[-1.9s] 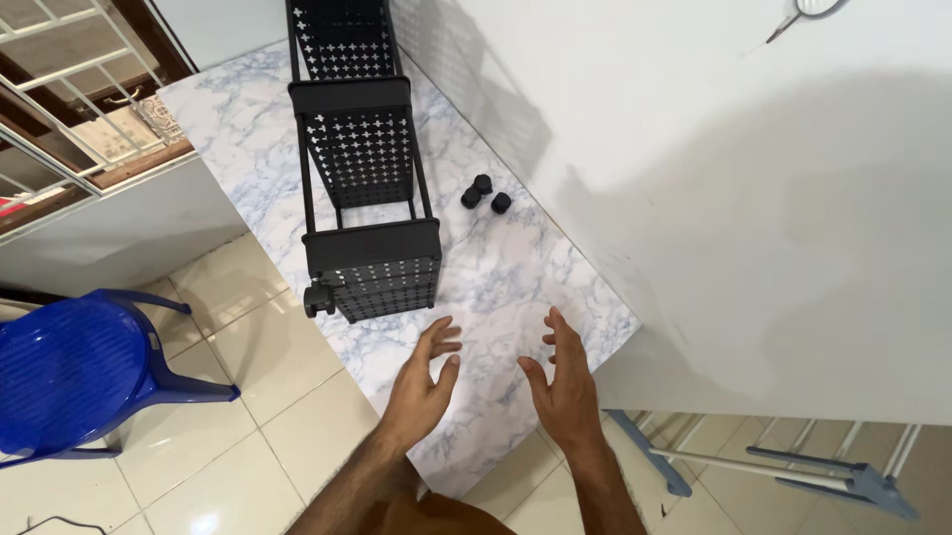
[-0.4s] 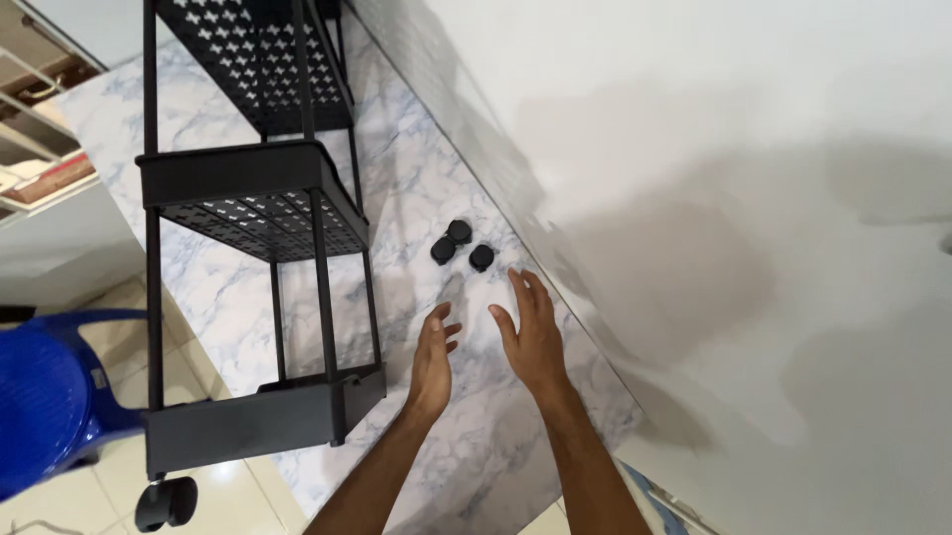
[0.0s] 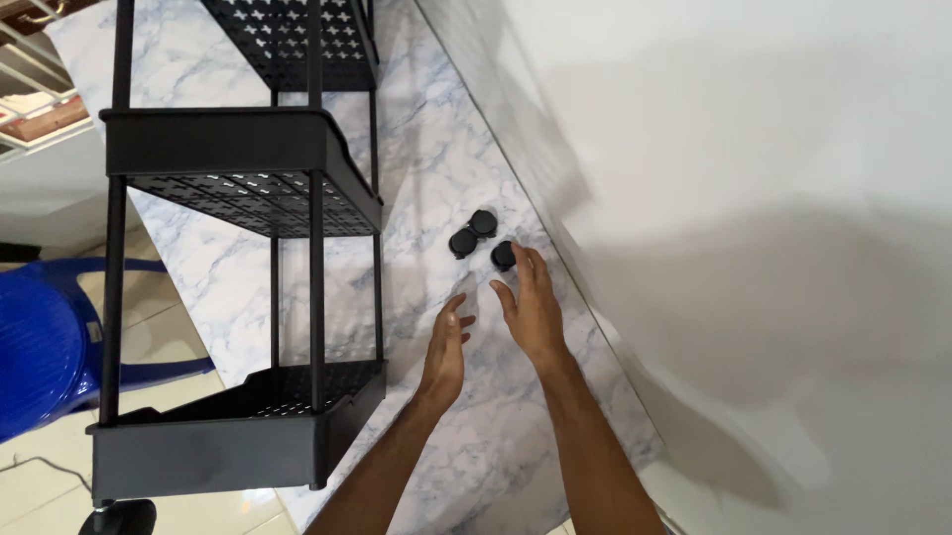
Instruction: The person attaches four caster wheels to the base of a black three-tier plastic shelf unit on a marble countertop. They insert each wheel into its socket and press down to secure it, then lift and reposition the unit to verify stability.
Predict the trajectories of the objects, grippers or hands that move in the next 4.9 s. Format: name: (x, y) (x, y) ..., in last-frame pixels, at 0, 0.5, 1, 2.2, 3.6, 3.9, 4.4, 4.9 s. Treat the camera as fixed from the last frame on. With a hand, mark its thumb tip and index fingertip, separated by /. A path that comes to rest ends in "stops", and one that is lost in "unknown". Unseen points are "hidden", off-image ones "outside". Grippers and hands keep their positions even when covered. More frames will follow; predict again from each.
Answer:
black caster wheel: (503, 256) (502, 273) (498, 315) (388, 433) (311, 445) (300, 449) (287, 452) (299, 438)
left hand: (450, 317)/(461, 296) (450, 320)/(459, 302) (450, 341)/(460, 310) (351, 434)/(379, 400) (317, 339)/(334, 321) stops
right hand: (493, 282)/(516, 244) (496, 284)/(502, 258) (486, 322)/(502, 288) (407, 418)/(417, 400) (345, 424)/(353, 378) (340, 428)/(351, 381) (348, 435)/(338, 382) (361, 436)/(344, 379)

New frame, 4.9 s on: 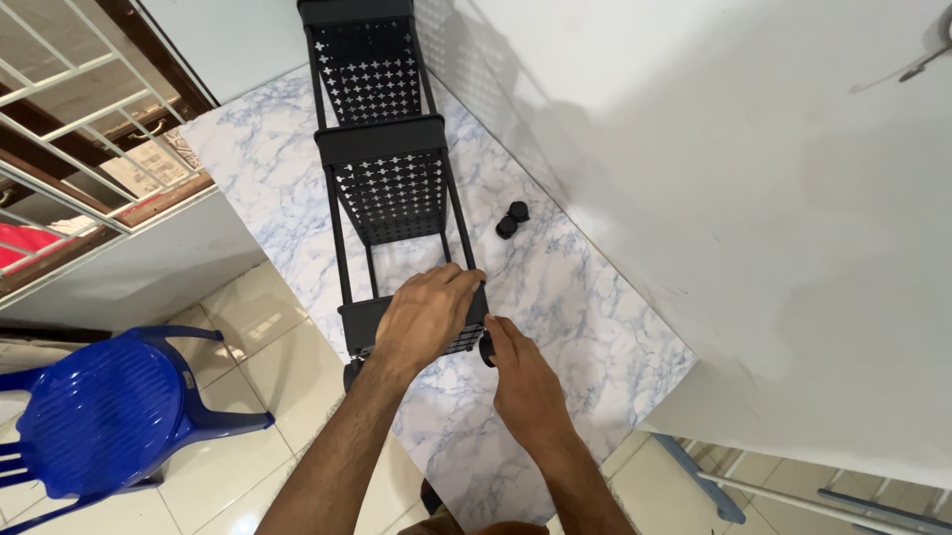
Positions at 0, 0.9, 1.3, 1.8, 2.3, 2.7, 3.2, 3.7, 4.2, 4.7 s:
left hand: (469, 288)/(477, 276) (469, 294)/(484, 277) (467, 296)/(482, 280) (466, 298)/(481, 280) (474, 293)/(484, 277) (476, 287)/(473, 264) (498, 357)/(514, 330) (563, 367)/(576, 335) (520, 334)/(483, 317) (517, 335)/(486, 324)
right hand: (508, 368)/(491, 319) (473, 358)/(502, 322) (479, 355)/(504, 328) (482, 346)/(495, 327) (505, 329)/(487, 301) (536, 338)/(516, 324) (598, 333)/(574, 324) (604, 290)/(578, 285) (565, 264)/(552, 257) (523, 265)/(507, 237)

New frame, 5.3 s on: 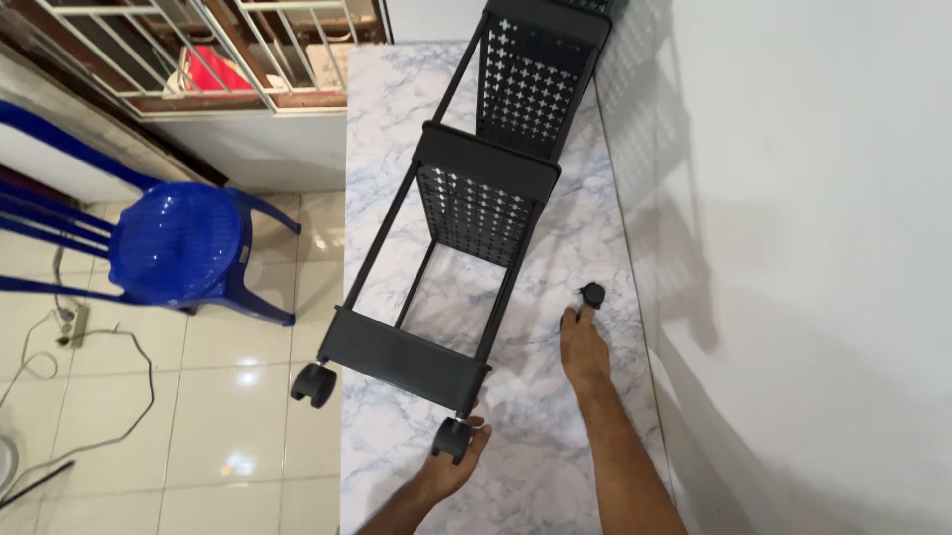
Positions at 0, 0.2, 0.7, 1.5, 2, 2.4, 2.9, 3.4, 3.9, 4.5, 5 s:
black three-tier shelf unit: (482, 201) (482, 201) (482, 201) (481, 202) (447, 222) (444, 243) (452, 244) (442, 219) (412, 213) (445, 208) (455, 202)
black caster wheel: (452, 438) (452, 438) (452, 438) (473, 443) (464, 489) (456, 524) (472, 519) (432, 492) (333, 496) (349, 459) (360, 436)
black caster wheel: (570, 315) (563, 346) (572, 360) (414, 314) (454, 370) (560, 420) (575, 412) (561, 395) (547, 415) (484, 421) (482, 411)
left hand: (486, 433)/(475, 405) (447, 425)/(448, 395) (387, 346)/(380, 298) (411, 377)/(408, 336) (336, 326)/(349, 323) (318, 317)/(336, 321) (326, 310)/(343, 315) (300, 284)/(317, 287) (357, 287)/(363, 291) (471, 320)/(456, 330) (501, 322)/(482, 332)
right hand: (571, 329)/(572, 311) (562, 354)/(572, 337) (591, 350)/(582, 333) (394, 302)/(435, 273) (438, 351)/(472, 322) (558, 395)/(562, 384) (591, 401)/(577, 393) (577, 390)/(559, 386) (535, 397)/(537, 406) (470, 407)/(494, 370) (465, 398)/(496, 363)

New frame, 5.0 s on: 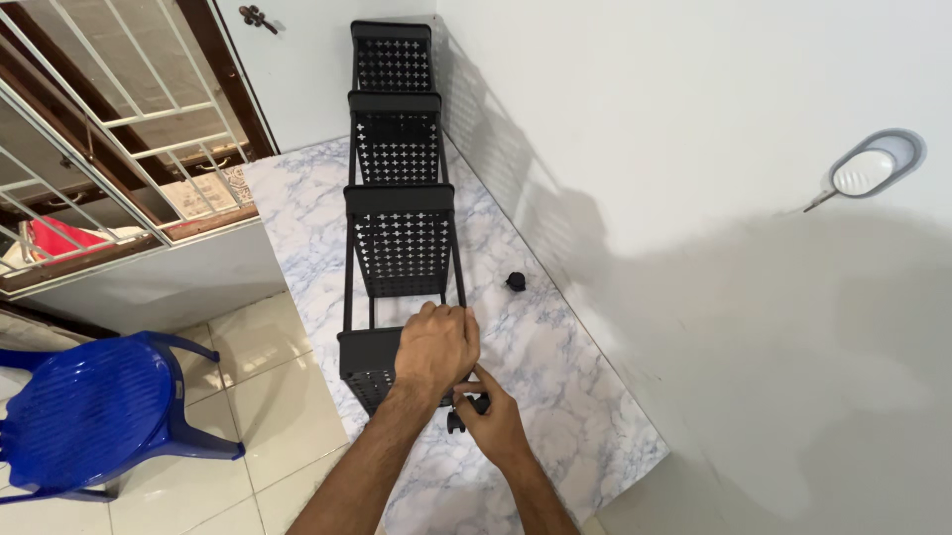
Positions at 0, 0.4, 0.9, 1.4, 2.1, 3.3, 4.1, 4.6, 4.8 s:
black three-tier shelf unit: (400, 241) (419, 249) stops
black caster wheel: (397, 442) (393, 435) (409, 432) (426, 431) stops
black caster wheel: (478, 403) (500, 399) (523, 399) (549, 404) (539, 380) (525, 377) stops
left hand: (468, 315)/(456, 332) (461, 350)/(456, 333) (483, 375)/(480, 324) (501, 345)/(499, 319) (502, 368)/(506, 304) (500, 368)/(507, 313) (494, 372)/(501, 314) stops
right hand: (460, 399)/(472, 364) (479, 395)/(491, 364) (536, 397)/(523, 371) (548, 399)/(562, 391) (534, 381)/(538, 360) (513, 387)/(530, 358) (509, 386)/(524, 358) (510, 385)/(524, 366) (517, 383)/(520, 368)

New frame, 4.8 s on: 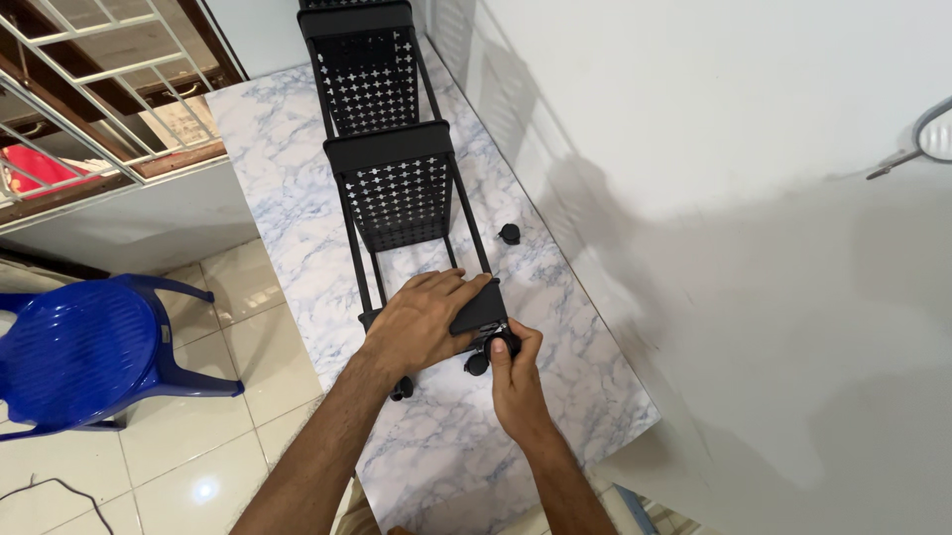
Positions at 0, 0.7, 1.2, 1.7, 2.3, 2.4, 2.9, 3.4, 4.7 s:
left hand: (475, 336)/(482, 272) (457, 343)/(479, 271) (459, 333)/(476, 273) (488, 356)/(488, 275) (504, 367)/(480, 275) (504, 367)/(481, 275) (509, 362)/(474, 270) (506, 365)/(479, 281) (508, 353)/(494, 288)
right hand: (500, 344)/(505, 327) (480, 361)/(511, 313) (486, 355)/(504, 320) (527, 337)/(518, 315) (512, 357)/(520, 311) (510, 357)/(517, 313) (514, 357)/(512, 313) (509, 360)/(508, 317) (527, 376)/(531, 334)

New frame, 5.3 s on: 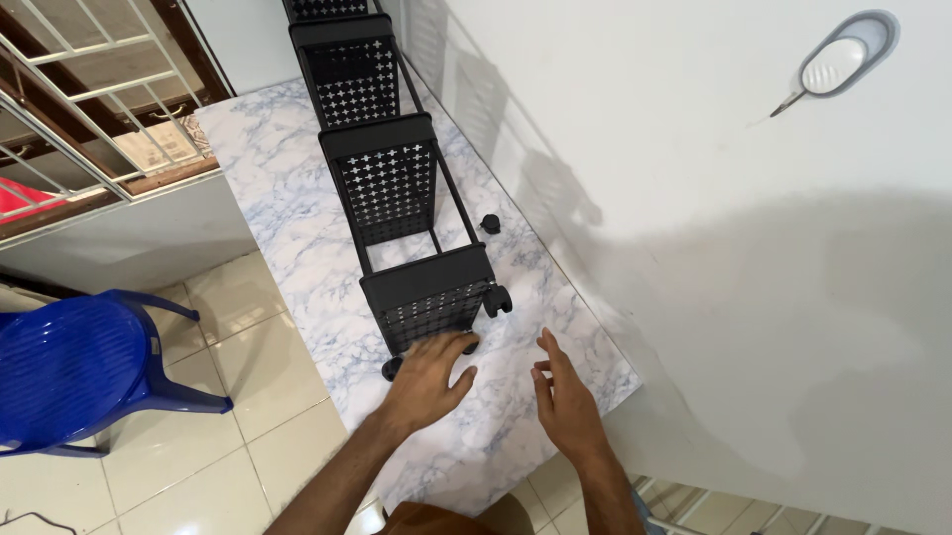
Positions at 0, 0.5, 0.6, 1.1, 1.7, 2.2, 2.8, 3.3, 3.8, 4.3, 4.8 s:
black caster wheel: (489, 223) (489, 223) (489, 223) (489, 223) (483, 237) (503, 314) (435, 415) (409, 402) (412, 337) (407, 333) (404, 333)
left hand: (471, 371)/(474, 338) (492, 356)/(486, 339) (491, 341)/(490, 332) (497, 302)/(484, 291) (496, 342)/(482, 324) (484, 388)/(478, 370) (417, 405)/(429, 407) (399, 381)/(412, 388) (380, 334)/(349, 263) (390, 346)/(390, 257) (390, 324)/(397, 263)
right hand: (535, 374)/(547, 332) (542, 339)/(549, 297) (545, 327)/(550, 286) (524, 264)/(524, 226) (483, 260)/(471, 237) (502, 310)/(499, 307) (431, 430)/(432, 402) (411, 412)/(406, 377) (416, 356)/(410, 321) (411, 348)/(406, 315) (399, 347)/(405, 315)

